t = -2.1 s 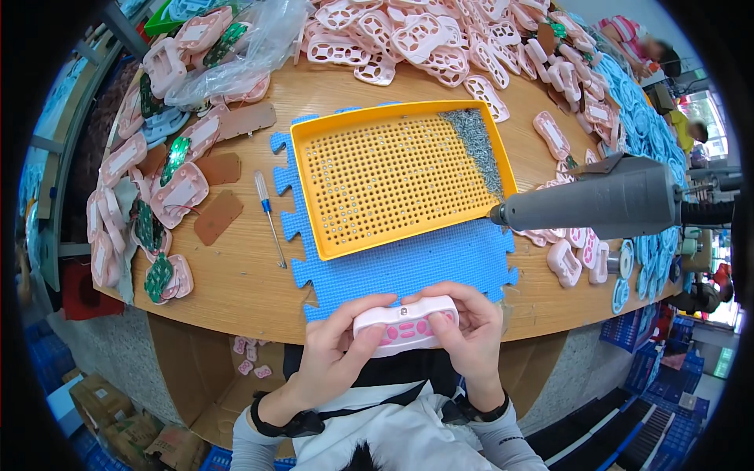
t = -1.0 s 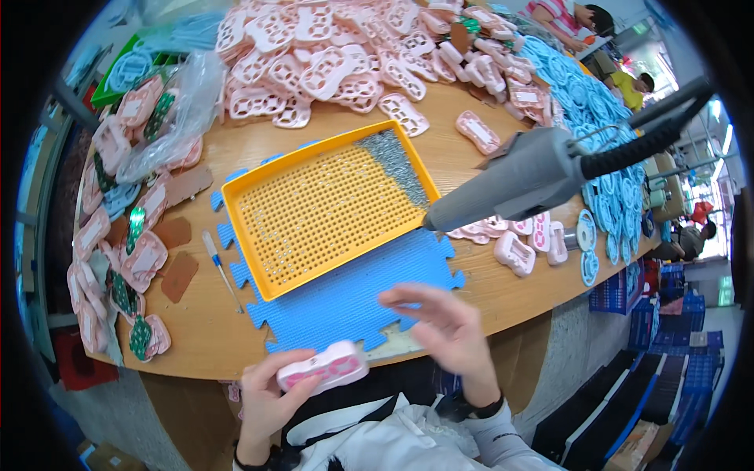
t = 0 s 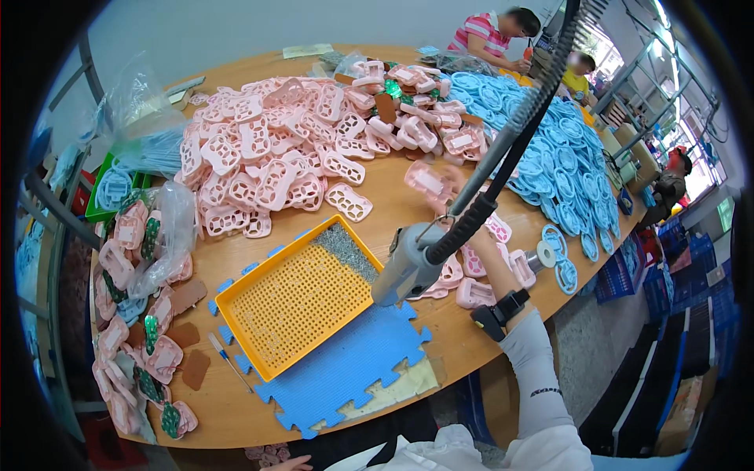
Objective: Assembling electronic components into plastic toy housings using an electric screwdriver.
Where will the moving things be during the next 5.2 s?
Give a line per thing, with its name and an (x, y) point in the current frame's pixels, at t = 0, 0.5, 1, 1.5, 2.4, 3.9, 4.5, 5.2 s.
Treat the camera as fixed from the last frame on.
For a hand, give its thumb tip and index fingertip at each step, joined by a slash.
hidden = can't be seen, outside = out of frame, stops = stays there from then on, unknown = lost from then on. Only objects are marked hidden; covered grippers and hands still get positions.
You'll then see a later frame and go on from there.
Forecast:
pink back housing with battery compartment: (426, 180) (408, 337) (296, 404) (302, 402) (310, 399) stops
green circuit board: hidden hidden (355, 386) (362, 387) (312, 393) (324, 391) (311, 387) (312, 388)
left hand: outside/(306, 459) (352, 427)/(349, 401) (298, 426)/(268, 399) (303, 424)/(278, 389) (295, 409)/(290, 401) (306, 408)/(298, 397) (295, 404)/(289, 394) (296, 405)/(288, 394)
right hand: (429, 201)/(444, 171) (416, 367)/(429, 316) (360, 396)/(347, 363) (368, 387)/(350, 367) (350, 388)/(337, 376) (361, 403)/(337, 399) (358, 408)/(331, 398) (358, 412)/(333, 400)

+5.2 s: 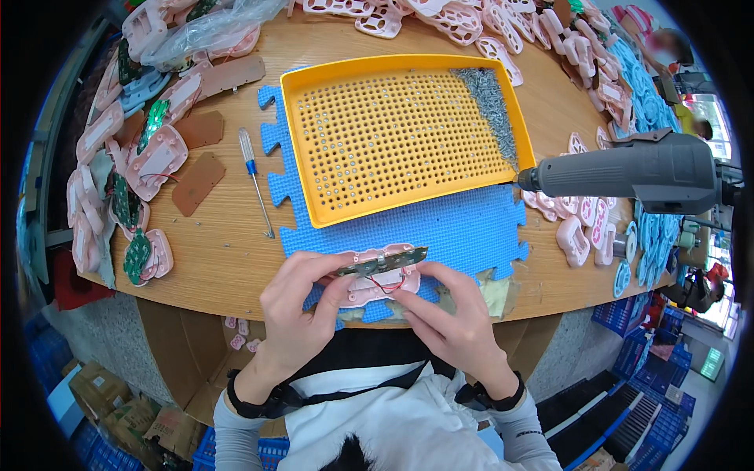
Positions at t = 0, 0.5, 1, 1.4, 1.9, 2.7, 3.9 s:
pink back housing with battery compartment: (376, 274) (371, 271) (371, 274) (372, 277) (374, 276) (375, 274) (390, 268)
green circuit board: (383, 263) (372, 280) (376, 274) (372, 273) (375, 272) (376, 270) (391, 265)
gray electric screwdriver: (630, 173) (630, 173) (630, 173) (630, 173) (630, 173) (630, 173) (490, 141)
left hand: (344, 278)/(346, 260) (338, 289)/(341, 277) (341, 297)/(346, 265) (347, 296)/(365, 266) (378, 305)/(386, 274) (377, 303)/(383, 274) (398, 301)/(394, 266)
right hand: (414, 316)/(400, 290) (412, 312)/(396, 285) (408, 312)/(399, 291) (403, 304)/(397, 293) (411, 298)/(412, 282) (410, 299)/(406, 282) (647, 273)/(430, 56)

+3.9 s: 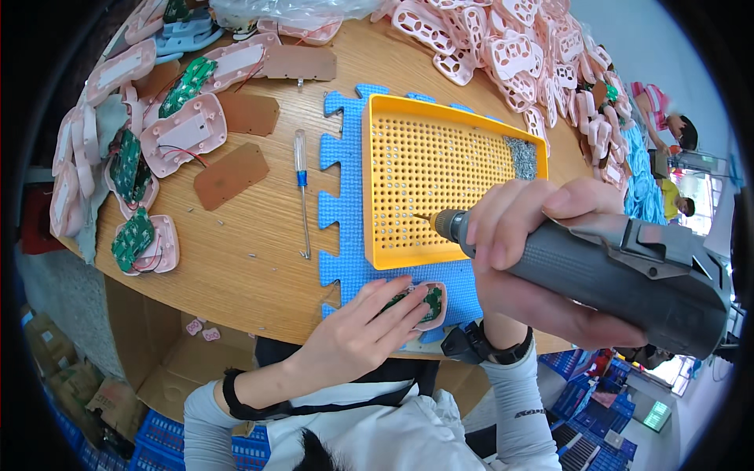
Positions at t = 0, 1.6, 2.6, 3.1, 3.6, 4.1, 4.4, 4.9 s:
gray electric screwdriver: (583, 268) (581, 378) (560, 385) (578, 361) (554, 301) (567, 311) (568, 367) (558, 362)
right hand: (637, 358)/(570, 189) (598, 438)/(581, 353) (537, 385)/(543, 354) (611, 448)/(601, 346) (598, 403)/(548, 241) (627, 402)/(588, 236) (596, 409)/(596, 350) (535, 379)/(551, 341)

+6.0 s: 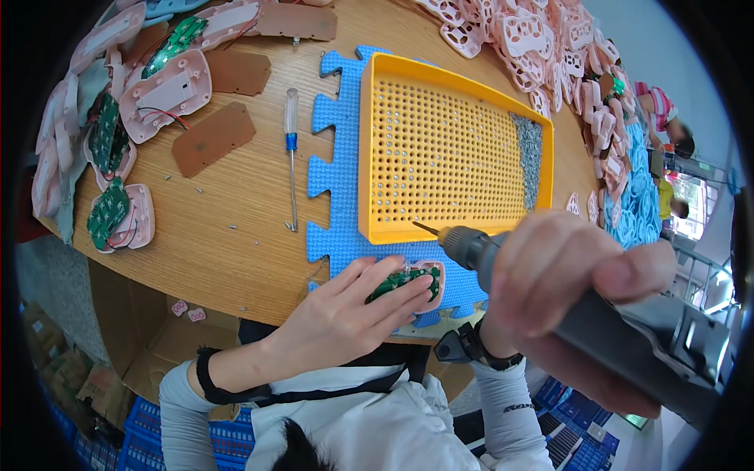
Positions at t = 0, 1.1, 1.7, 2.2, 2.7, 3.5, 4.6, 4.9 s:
pink back housing with battery compartment: (406, 286) (410, 275) (410, 277) (413, 277) (416, 277) (415, 281) (448, 290) (448, 290)
green circuit board: (404, 283) (410, 274) (413, 277) (416, 277) (419, 277) (417, 280) (448, 288) (448, 288)
gray electric screwdriver: (591, 314) (573, 384) (539, 406) (497, 420) (516, 421) (608, 337) (653, 274) (653, 274)
pink front shell with button holes: (541, 104) (541, 104) (541, 104) (541, 104) (541, 104) (541, 104) (541, 104) (557, 90)
left hand: (396, 318)/(419, 294) (390, 326)/(410, 304) (385, 309)/(393, 268) (384, 306)/(400, 269) (385, 306)/(405, 266) (389, 308)/(399, 266) (377, 298)/(384, 254) (385, 299)/(387, 254)
right hand: (622, 368)/(613, 282) (607, 456)/(614, 391) (506, 420)/(514, 393) (464, 427)/(484, 401) (476, 413)/(489, 388) (615, 407)/(618, 292) (536, 81)/(528, 77) (516, 73)/(512, 79)

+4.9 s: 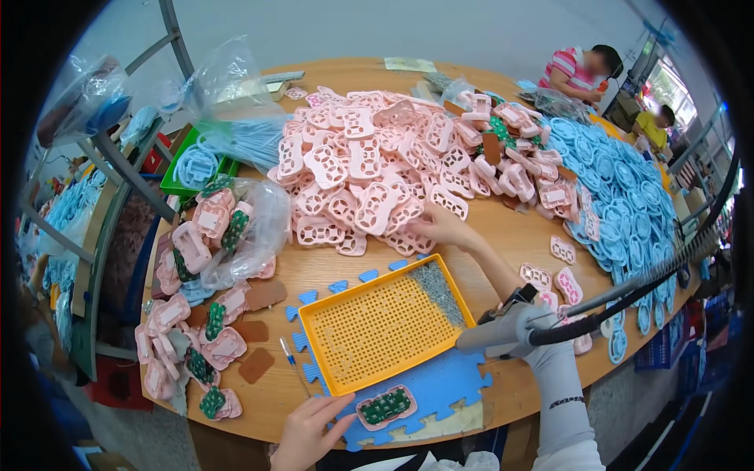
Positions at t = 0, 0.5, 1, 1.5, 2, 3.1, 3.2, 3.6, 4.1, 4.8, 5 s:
pink front shell with button holes: (409, 240) (459, 249) (464, 250) (461, 247) (466, 245) (451, 426) (448, 398) (417, 406) (411, 410) (411, 419) (412, 434)
bright pink button pad: hidden hidden (468, 251) (458, 241) (464, 241) (382, 420) (383, 415) (411, 406) (404, 409) (409, 416) (409, 429)
left hand: (356, 420)/(350, 398) (349, 422)/(345, 400) (348, 424)/(346, 402) (354, 428)/(350, 406) (357, 442)/(354, 421) (366, 424)/(370, 417) (364, 422)/(367, 414) (389, 416)/(389, 406) (383, 414)/(375, 406) (401, 428)/(397, 415) (398, 440)/(398, 426)
right hand: (410, 222)/(416, 223) (470, 229)/(475, 234) (473, 256)/(481, 255) (456, 248)/(464, 248) (464, 245)/(470, 243) (442, 424)/(440, 419) (447, 405)/(450, 385) (415, 415)/(422, 385) (425, 398)/(427, 390) (427, 412)/(426, 384) (427, 455)/(419, 396)

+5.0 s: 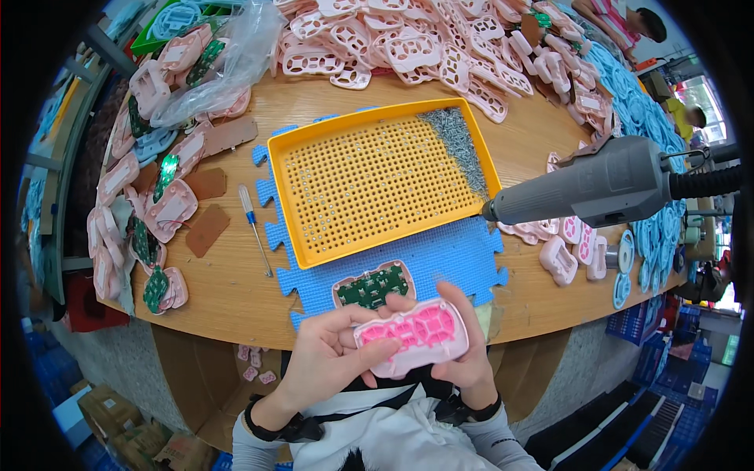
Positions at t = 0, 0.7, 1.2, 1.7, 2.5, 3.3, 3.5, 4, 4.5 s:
pink back housing with battery compartment: (373, 288) (374, 292) (382, 328) (401, 331) (389, 329) (390, 321) (383, 317) (372, 305) (341, 353)
pink front shell with button holes: (411, 338) (459, 316) (426, 317) (412, 335) (401, 332) (398, 325) (390, 321) (376, 314) (341, 369)
bright pink button pad: (408, 330) (457, 309) (421, 309) (409, 336) hidden hidden hidden hidden hidden
left hand: (390, 347)/(391, 324) (360, 330)/(345, 281) (402, 376)/(373, 298) (406, 377)/(382, 302) (391, 374)/(375, 302) (393, 360)/(380, 284) (398, 346)/(375, 279) (389, 311)/(368, 269) (287, 413)/(298, 339)
right hand: (431, 374)/(427, 280) (460, 353)/(466, 274) (399, 357)/(414, 275) (390, 364)/(395, 291) (385, 359)/(390, 285) (386, 345)/(391, 279) (377, 341)/(389, 276) (359, 317)/(375, 290) (406, 340)/(350, 298)

